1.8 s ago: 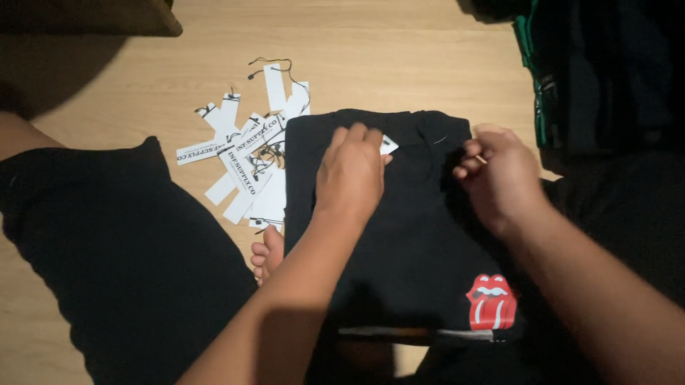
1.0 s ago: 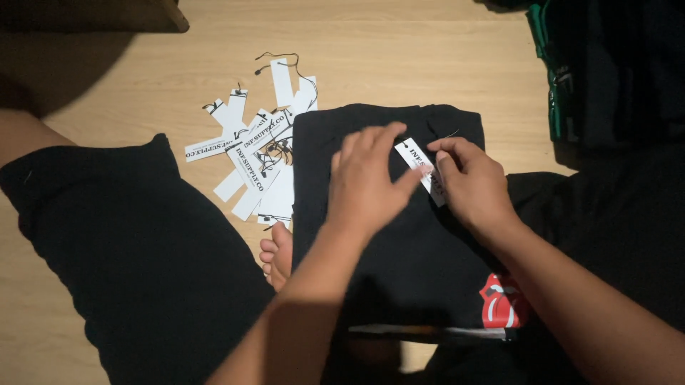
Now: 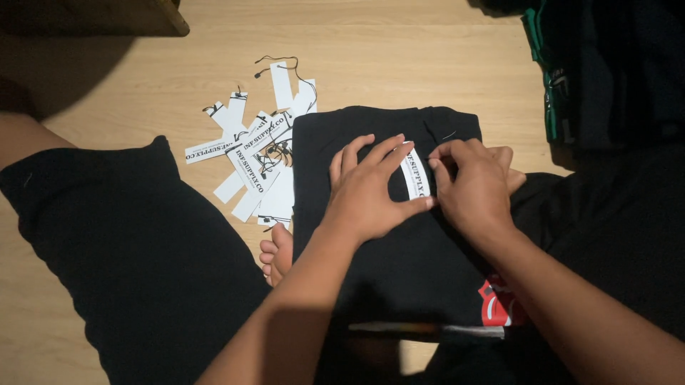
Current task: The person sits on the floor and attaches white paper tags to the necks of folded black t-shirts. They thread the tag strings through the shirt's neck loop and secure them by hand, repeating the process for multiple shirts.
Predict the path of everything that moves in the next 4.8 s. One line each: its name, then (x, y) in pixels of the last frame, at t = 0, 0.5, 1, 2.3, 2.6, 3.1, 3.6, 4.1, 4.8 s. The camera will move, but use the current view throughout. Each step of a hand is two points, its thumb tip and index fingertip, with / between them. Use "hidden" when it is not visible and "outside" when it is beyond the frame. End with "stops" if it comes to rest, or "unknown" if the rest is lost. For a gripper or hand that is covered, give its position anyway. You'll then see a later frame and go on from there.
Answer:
white paper hang tag: (415, 173) (418, 166) (410, 159) (406, 147) (403, 148) (402, 147) (402, 147) (403, 145) (406, 150)
left hand: (430, 201)/(408, 147) (435, 185)/(406, 142) (425, 164)/(410, 142) (404, 150)/(404, 149) (399, 146)/(402, 146) (394, 141)/(397, 138) (396, 141)/(398, 139) (394, 139)/(398, 139) (406, 147)/(403, 144)
right hand: (438, 168)/(438, 160) (444, 173)/(446, 160) (417, 178)/(424, 177) (396, 195)/(410, 176) (397, 191)/(414, 169) (393, 186)/(426, 171) (395, 183)/(417, 200) (394, 184)/(416, 157) (399, 188)/(413, 171)

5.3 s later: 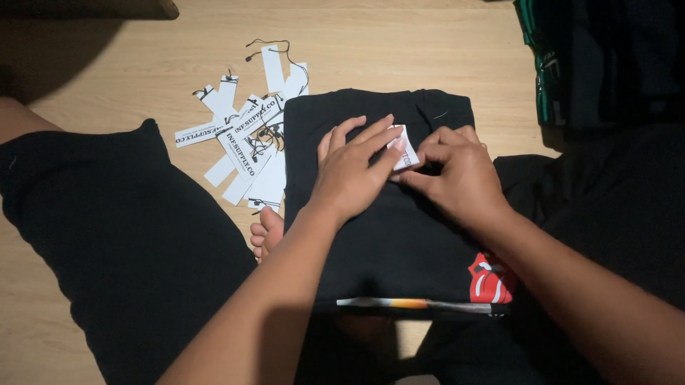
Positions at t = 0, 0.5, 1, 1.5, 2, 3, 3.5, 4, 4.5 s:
left hand: (398, 148)/(401, 134) (397, 161)/(398, 130) (355, 133)/(361, 129) (348, 140)/(345, 118) (348, 140)/(346, 116) (347, 141)/(346, 117) (347, 140)/(346, 116) (339, 136)/(307, 104) (314, 143)/(310, 125)
right hand: (404, 179)/(416, 174) (410, 180)/(430, 150) (444, 147)/(447, 133) (445, 147)/(459, 101) (442, 146)/(457, 116) (434, 137)/(476, 107) (436, 134)/(486, 101) (439, 134)/(481, 111) (455, 138)/(473, 126)

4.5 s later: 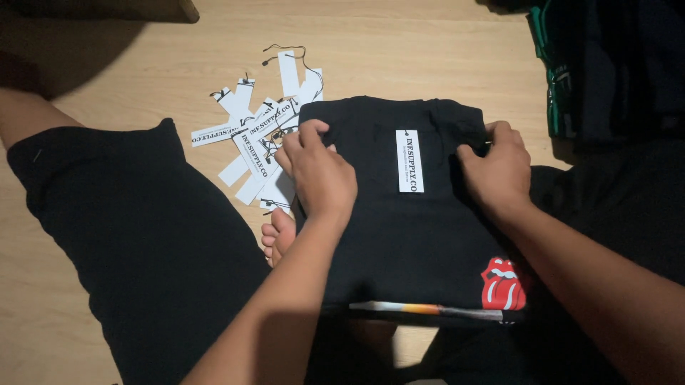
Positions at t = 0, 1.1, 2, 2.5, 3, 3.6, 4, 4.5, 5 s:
black t-shirt with red tongue logo: (409, 206) (409, 205) (404, 208) (400, 199) (396, 201) (487, 143) (637, 107) outside outside
left hand: (326, 148)/(323, 131) (318, 116)/(312, 123) (313, 128)/(303, 145) (314, 134)/(300, 154) (301, 150)/(285, 141) (412, 46)/(413, 42) outside outside outside
right hand: (466, 148)/(485, 137) (464, 128)/(477, 128) (473, 122)/(484, 155) (468, 137)/(479, 161) (463, 146)/(490, 137) (592, 78)/(581, 65) outside outside outside

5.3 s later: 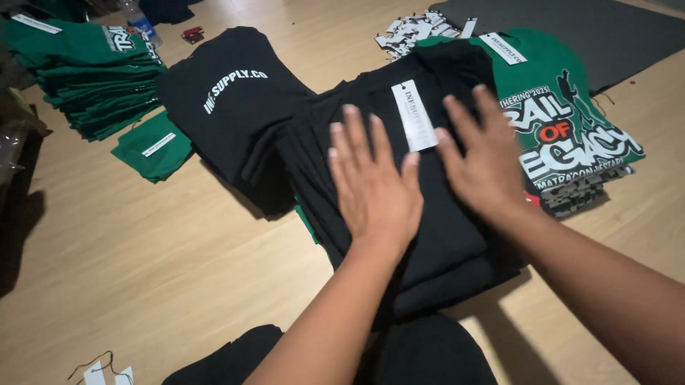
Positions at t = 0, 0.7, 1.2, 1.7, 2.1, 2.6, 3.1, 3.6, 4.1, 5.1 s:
black t-shirt with red tongue logo: (423, 174) (399, 124) (399, 124) (399, 124) hidden hidden hidden hidden hidden hidden
black t-shirt with banana print: (236, 361) outside outside outside outside outside stops
left hand: (414, 157)/(374, 121) (255, 312)/(221, 297) (163, 383)/(136, 369) outside (187, 378)/(182, 344) (185, 384)/(188, 352) outside/(143, 366) outside outside (195, 368)/(194, 357)
right hand: (443, 134)/(448, 101) (336, 185)/(347, 140) (275, 331)/(310, 283) (265, 366)/(303, 321) outside/(196, 350) outside/(207, 342) outside/(213, 336) (206, 383)/(216, 336) (206, 382)/(216, 335) (210, 381)/(211, 365)

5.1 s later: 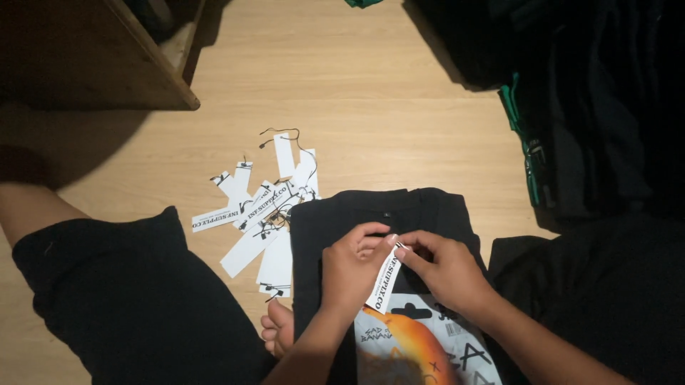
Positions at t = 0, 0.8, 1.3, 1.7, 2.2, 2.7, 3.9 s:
white paper hang tag: (384, 278) (380, 286) (366, 293) (350, 268) (333, 263) (324, 256) (347, 219)
left hand: (396, 241)/(389, 231) (384, 261)/(394, 244) (394, 261)/(397, 264) (353, 233)/(355, 233) (316, 228)/(317, 224) (309, 227)/(302, 219) (371, 239)/(372, 233)
right hand: (403, 258)/(397, 245) (430, 237)/(419, 229) (433, 225)/(428, 215) (433, 227)/(428, 215) (443, 225)/(432, 208) (442, 220)/(433, 216) (396, 247)/(386, 249)

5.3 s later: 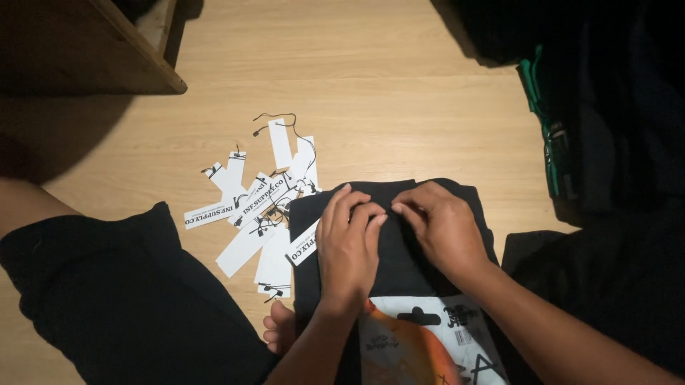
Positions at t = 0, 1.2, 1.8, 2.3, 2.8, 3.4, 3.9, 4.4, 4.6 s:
left hand: (383, 215)/(382, 214) (389, 232)/(394, 221) (389, 232)/(396, 228) (388, 236)/(404, 227) (390, 232)/(399, 228) (390, 231)/(398, 223) (388, 230)/(402, 225) (388, 230)/(403, 228) (387, 228)/(398, 226)
right hand: (398, 210)/(394, 206) (404, 234)/(402, 233) stops

